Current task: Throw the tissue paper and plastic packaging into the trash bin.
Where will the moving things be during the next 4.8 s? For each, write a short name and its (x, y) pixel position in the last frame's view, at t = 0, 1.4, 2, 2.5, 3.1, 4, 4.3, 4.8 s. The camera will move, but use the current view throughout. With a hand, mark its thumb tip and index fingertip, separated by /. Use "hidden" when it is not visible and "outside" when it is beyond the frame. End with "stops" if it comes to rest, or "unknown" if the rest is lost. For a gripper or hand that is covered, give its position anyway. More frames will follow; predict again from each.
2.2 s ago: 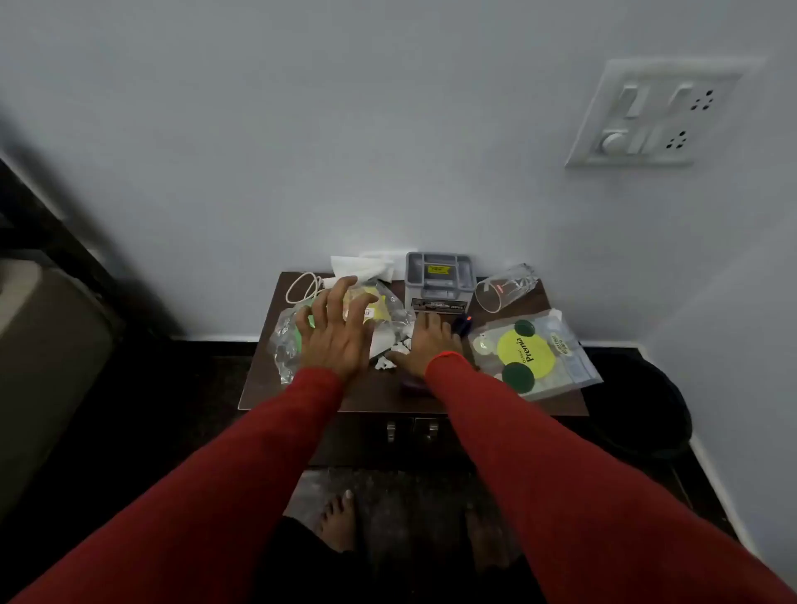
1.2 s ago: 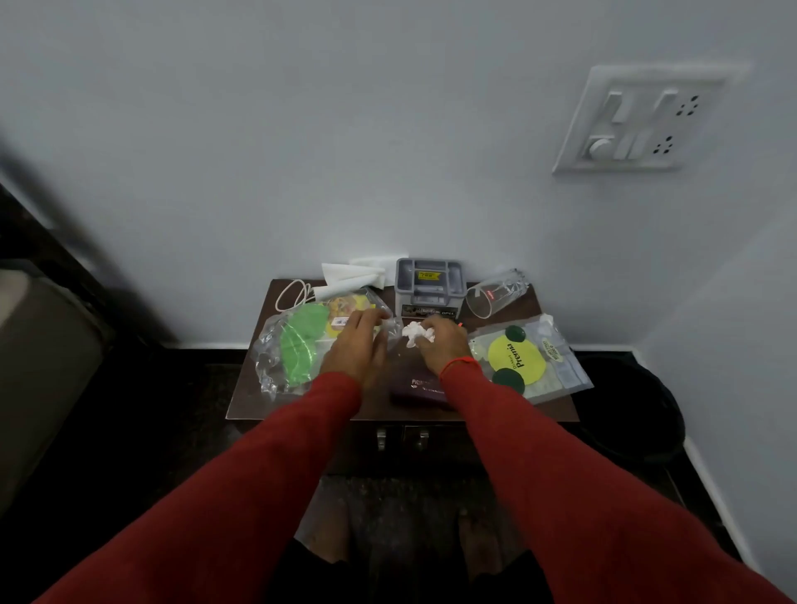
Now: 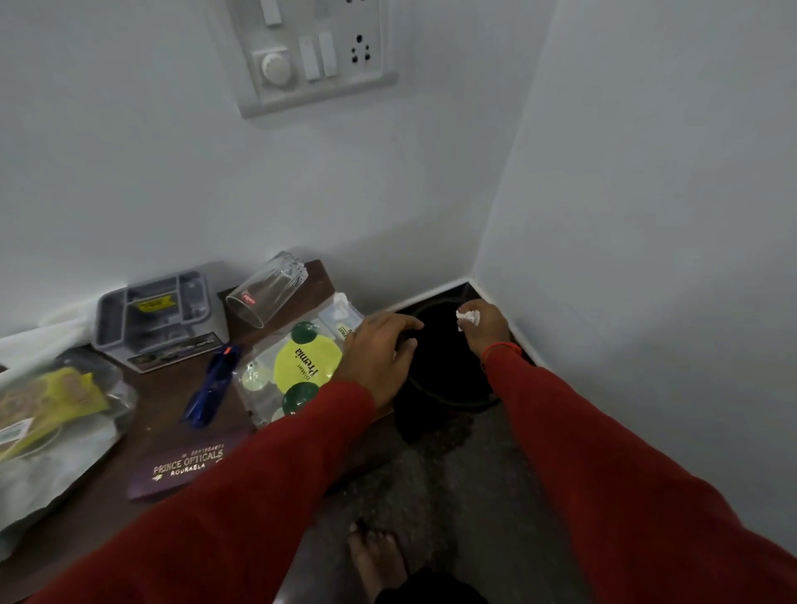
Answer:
crumpled white tissue paper: (468, 318) hidden hidden hidden hidden hidden (426, 405) (426, 405)
clear plastic pouch with yellow round label: (303, 361) (303, 361) (242, 351) outside outside (102, 381) (109, 406) (113, 391)
clear plastic bag with green and yellow print: (44, 430) (44, 430) (44, 430) (44, 430) (44, 430) (58, 428) (75, 430) (23, 409)
left hand: (410, 343)/(418, 325) (87, 442)/(100, 405) (160, 433)/(129, 365) outside outside outside outside outside
right hand: (463, 326)/(462, 317) (359, 357)/(405, 335) (307, 334)/(295, 323) outside outside (115, 360)/(91, 357) (56, 379)/(106, 355) (58, 405)/(112, 347)

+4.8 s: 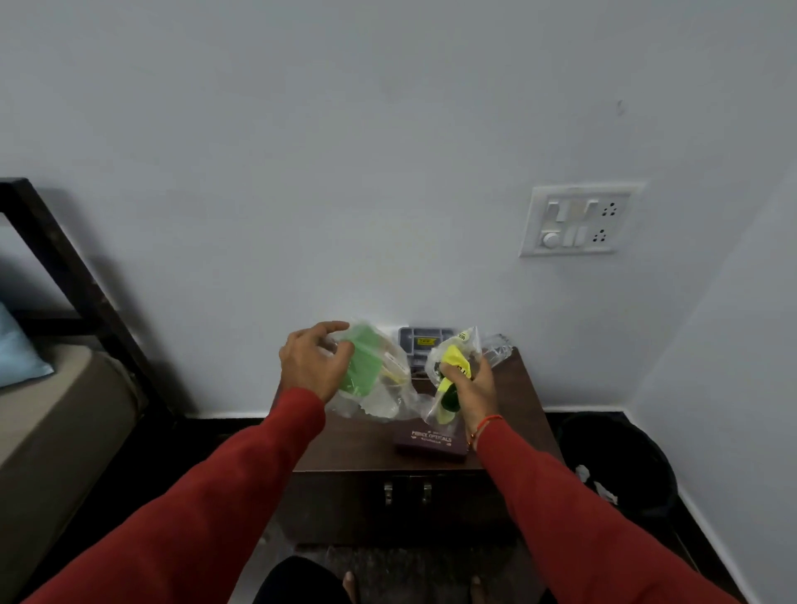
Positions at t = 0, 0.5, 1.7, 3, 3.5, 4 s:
clear plastic pouch with yellow round label: (453, 371) (544, 347) (633, 409) (599, 470) stops
clear plastic bag with green and yellow print: (371, 371) (502, 405) (642, 426) (615, 464) hidden hidden
left hand: (347, 343)/(351, 328) (510, 351)/(504, 337) (649, 397)/(650, 374) (602, 416)/(609, 420) (607, 409)/(614, 405) (600, 388)/(603, 374)
right hand: (441, 367)/(457, 351) (525, 358)/(516, 346) (663, 412)/(679, 385) (604, 474)/(622, 449) (656, 457)/(641, 441) (666, 440)/(658, 425)

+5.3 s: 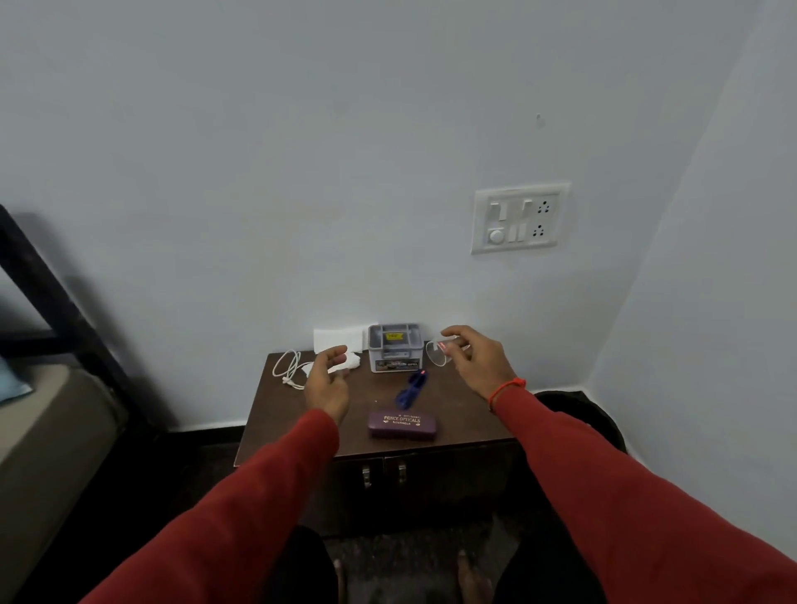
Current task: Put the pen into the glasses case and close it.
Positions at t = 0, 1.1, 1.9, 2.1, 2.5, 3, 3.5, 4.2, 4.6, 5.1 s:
maroon glasses case: (402, 425) (397, 424) (382, 391) (381, 395) (390, 392) (368, 408) (370, 419) (387, 415) stops
blue pen: (411, 389) (411, 389) (411, 389) (411, 389) (411, 389) (411, 389) (411, 390) (384, 395) (370, 406) (376, 414)
left hand: (340, 375)/(344, 353) (366, 407)/(358, 388) (368, 390)/(371, 390) (370, 386)/(380, 386) (363, 389)/(376, 387) (343, 402)/(351, 401) (347, 415)/(356, 413) (368, 417)/(377, 409) (372, 417)/(380, 410) (364, 413)/(373, 407)
right hand: (450, 347)/(441, 337) (408, 420)/(405, 398) (379, 404)/(387, 381) (381, 396)/(386, 381) (410, 372)/(421, 395) (431, 391)/(423, 387) (421, 396)/(411, 382) (386, 397)/(390, 396) (376, 411)/(382, 412) (406, 373)/(408, 367)

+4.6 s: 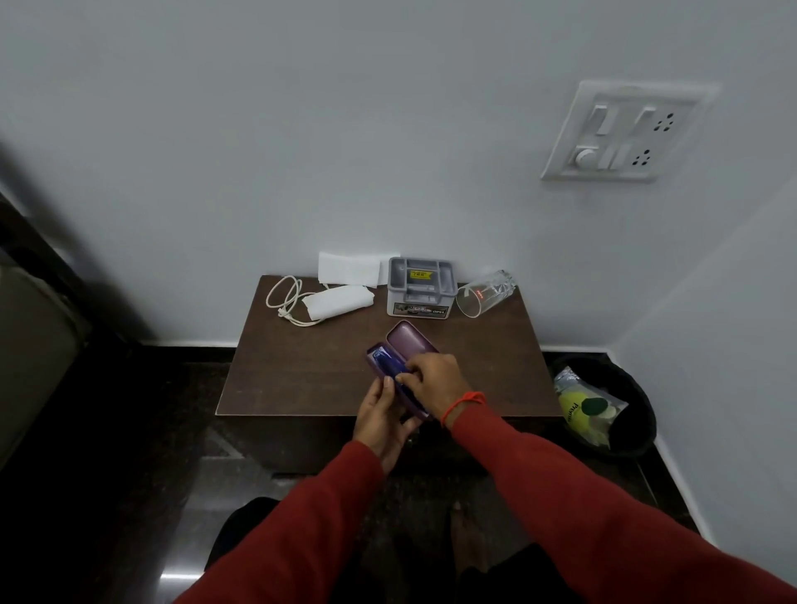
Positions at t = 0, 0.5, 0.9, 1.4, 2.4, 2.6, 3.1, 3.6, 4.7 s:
maroon glasses case: (401, 361) (403, 363) (397, 368) (391, 369) (391, 366) (393, 364) (400, 363) (407, 357) (375, 348)
left hand: (391, 380)/(400, 369) (381, 372)/(391, 363) (389, 372)/(391, 364) (392, 369)/(386, 363) (391, 363)/(387, 366) (390, 362)/(387, 364) (393, 364)/(390, 369) (376, 376)/(376, 373) (316, 347)/(316, 342)
right hand: (398, 374)/(404, 375) (441, 332)/(442, 322) (413, 360)/(411, 352) (400, 381)/(400, 361) (399, 382)/(401, 360) (403, 377)/(403, 356) (414, 385)/(418, 350) (403, 380)/(428, 357) (364, 337)/(365, 319)

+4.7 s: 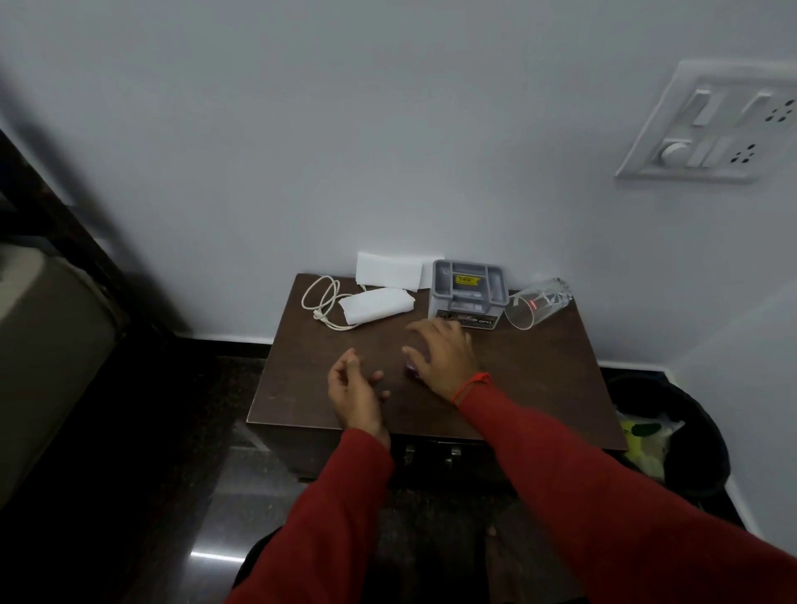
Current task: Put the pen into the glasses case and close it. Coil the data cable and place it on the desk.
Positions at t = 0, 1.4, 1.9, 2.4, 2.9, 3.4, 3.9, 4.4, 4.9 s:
maroon glasses case: (421, 364) (438, 372) (452, 344) (467, 349) stops
white data cable: (325, 301) (325, 301) (325, 301) (325, 301) (320, 302) (320, 250) (390, 270) (520, 314) (568, 398)
left hand: (354, 357)/(355, 351) (361, 358)/(361, 349) (366, 357)/(368, 348) (353, 356)/(354, 347) (334, 354)/(331, 346) (353, 346)/(358, 341) (362, 349)/(339, 326) (426, 272)/(434, 285) (631, 214)/(619, 225)
right hand: (406, 348)/(408, 328) (455, 396)/(443, 354) (477, 355)/(460, 331) (392, 310)/(395, 303) (324, 292)/(320, 302) (350, 242)/(336, 245) (411, 237)/(395, 245) (623, 182)/(598, 191) (611, 233)/(601, 258)

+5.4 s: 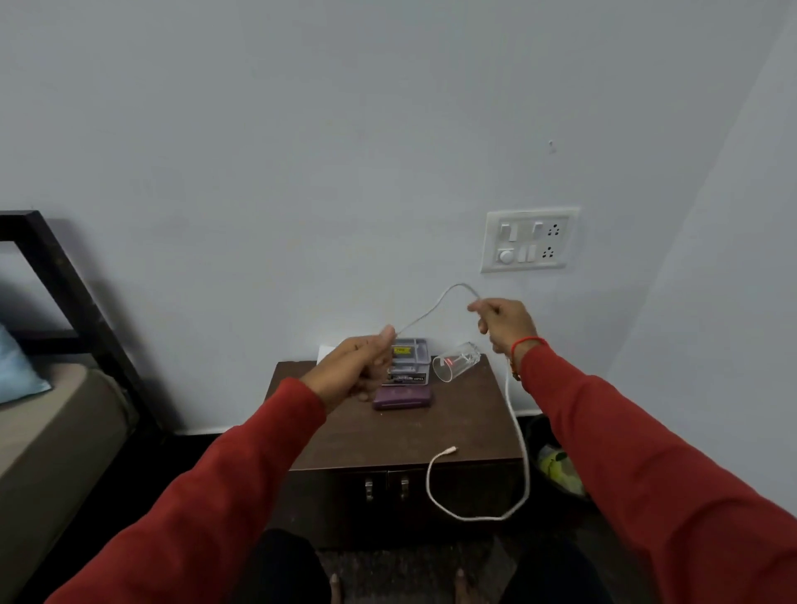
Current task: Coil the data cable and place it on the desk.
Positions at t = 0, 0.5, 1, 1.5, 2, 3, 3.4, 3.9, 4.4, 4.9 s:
white data cable: (479, 361) (406, 364) (453, 345) (410, 324) (457, 336) (433, 328) (411, 311) (430, 349) (426, 346) (410, 339)
left hand: (395, 326)/(374, 363) (351, 252)/(361, 262) (427, 311)/(437, 318) (384, 237)/(396, 234) (434, 312)/(442, 332) (430, 293)/(436, 334) (404, 263)/(413, 278) (430, 315)/(438, 367) (422, 299)/(413, 343) (397, 296)/(403, 327)
right hand: (478, 305)/(468, 311) (413, 385)/(420, 397) (437, 284)/(439, 287) (412, 351)/(404, 368) (440, 308)/(449, 292) (450, 306)/(451, 317) (413, 368)/(403, 370) (431, 314)/(442, 314) (438, 316)/(435, 311) (419, 327)/(423, 322)

